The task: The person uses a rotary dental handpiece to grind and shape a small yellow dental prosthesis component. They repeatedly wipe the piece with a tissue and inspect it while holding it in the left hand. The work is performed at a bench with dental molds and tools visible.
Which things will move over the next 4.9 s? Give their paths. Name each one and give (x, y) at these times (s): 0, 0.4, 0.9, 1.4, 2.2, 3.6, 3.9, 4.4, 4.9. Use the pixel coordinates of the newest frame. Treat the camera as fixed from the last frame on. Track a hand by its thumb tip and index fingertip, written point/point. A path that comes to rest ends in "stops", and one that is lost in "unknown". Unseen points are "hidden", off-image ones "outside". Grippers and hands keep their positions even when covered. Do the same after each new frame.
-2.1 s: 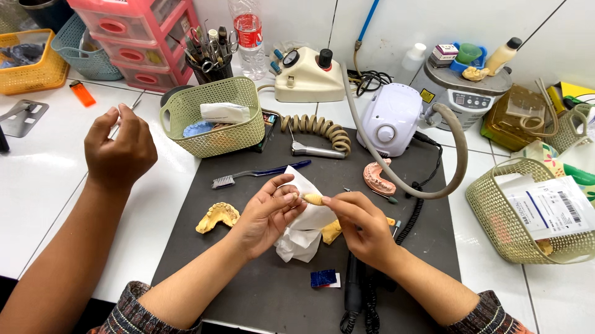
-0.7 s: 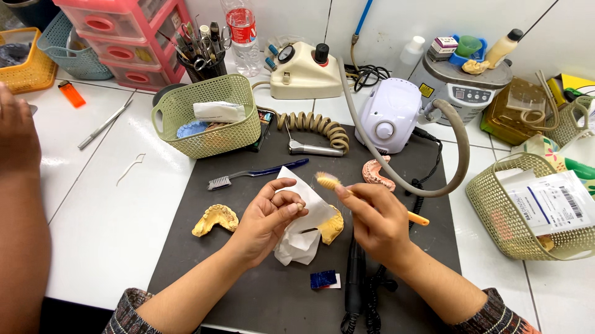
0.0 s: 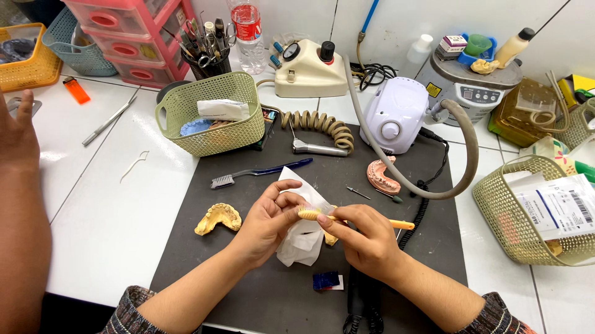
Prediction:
small tooth-shaped dental crown: (303, 208) (303, 210) (303, 217) (302, 225) (296, 217) (328, 291) (332, 287) (330, 264) (325, 251)
yellow-orange toothbrush: (357, 220) (366, 207) (351, 220) (368, 219) (546, 171) (437, 246) stops
silver dental handpiece with grey hose: (438, 109) (438, 109) (438, 109) (438, 109) (438, 109) (438, 109) (438, 109) (439, 105) (456, 103)
left hand: (300, 209)/(302, 185) (296, 208)/(298, 182) (299, 214)/(300, 186) (295, 223)/(297, 188) (290, 217)/(293, 185) (315, 286)/(334, 243) (321, 283)/(336, 247) (321, 264)/(320, 253) (318, 250)/(317, 242)
right hand: (331, 226)/(316, 216) (352, 210)/(339, 199) (334, 224)/(320, 216) (352, 224)/(344, 218) (523, 182)/(537, 161) (465, 148)/(474, 146) (433, 123)/(449, 104) (423, 109)/(434, 103) (438, 103)/(443, 109)

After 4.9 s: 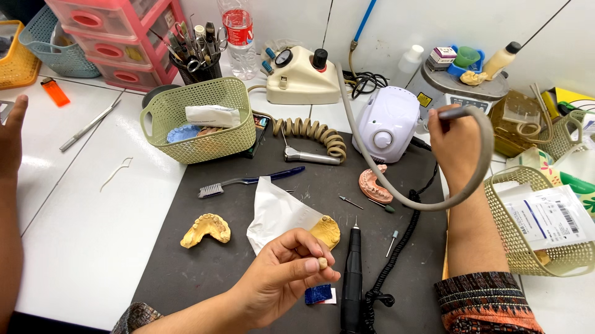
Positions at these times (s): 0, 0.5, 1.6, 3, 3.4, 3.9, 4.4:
small tooth-shaped dental crown: (323, 263) (313, 256) (309, 236) hidden hidden (332, 180) (322, 209)
silver dental handpiece with grey hose: (450, 114) (446, 203) (379, 244) (340, 244) (327, 223) (390, 243) (426, 271)
left hand: (315, 262)/(314, 254) (304, 257)/(302, 247) (300, 237)/(308, 225) (327, 184)/(322, 167) (306, 164)/(301, 144) (331, 181)/(324, 154) (314, 213)/(321, 204)
right hand: (433, 114)/(438, 119) (445, 182)/(432, 167) (352, 209)/(361, 204) (346, 241)/(333, 216) (296, 320)/(294, 281) (428, 261)/(399, 220) (475, 304)/(449, 243)

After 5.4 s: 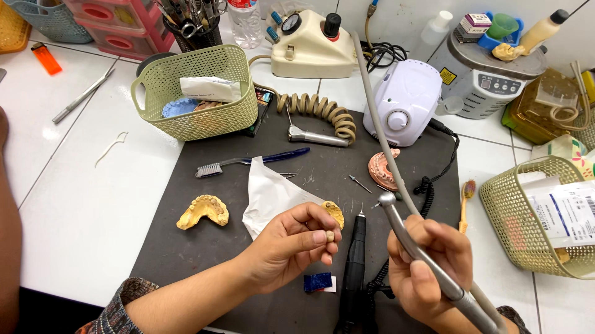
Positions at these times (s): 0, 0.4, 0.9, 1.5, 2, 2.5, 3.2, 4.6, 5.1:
small tooth-shaped dental crown: (330, 236) (332, 248) (337, 250) stops
silver dental handpiece with grey hose: (430, 264) (414, 276) (398, 283) (387, 290) (387, 287) stops
left hand: (321, 235)/(327, 226) (325, 245)/(326, 237) (327, 246)/(333, 239) stops
right hand: (419, 264)/(432, 227) (403, 278)/(404, 251) (383, 278)/(387, 255) (372, 282)/(377, 268) stops

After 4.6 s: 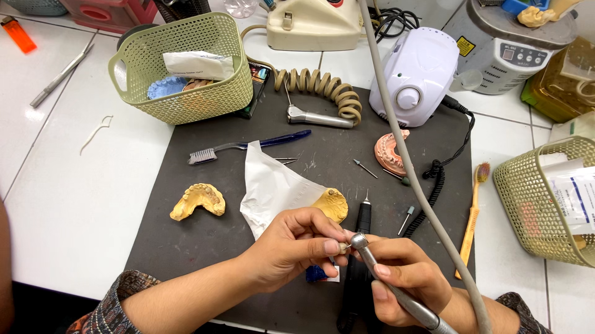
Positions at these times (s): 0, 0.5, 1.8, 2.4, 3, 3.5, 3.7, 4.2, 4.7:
left hand: (329, 242)/(335, 237) (329, 239)/(337, 237) (327, 234)/(330, 235) stops

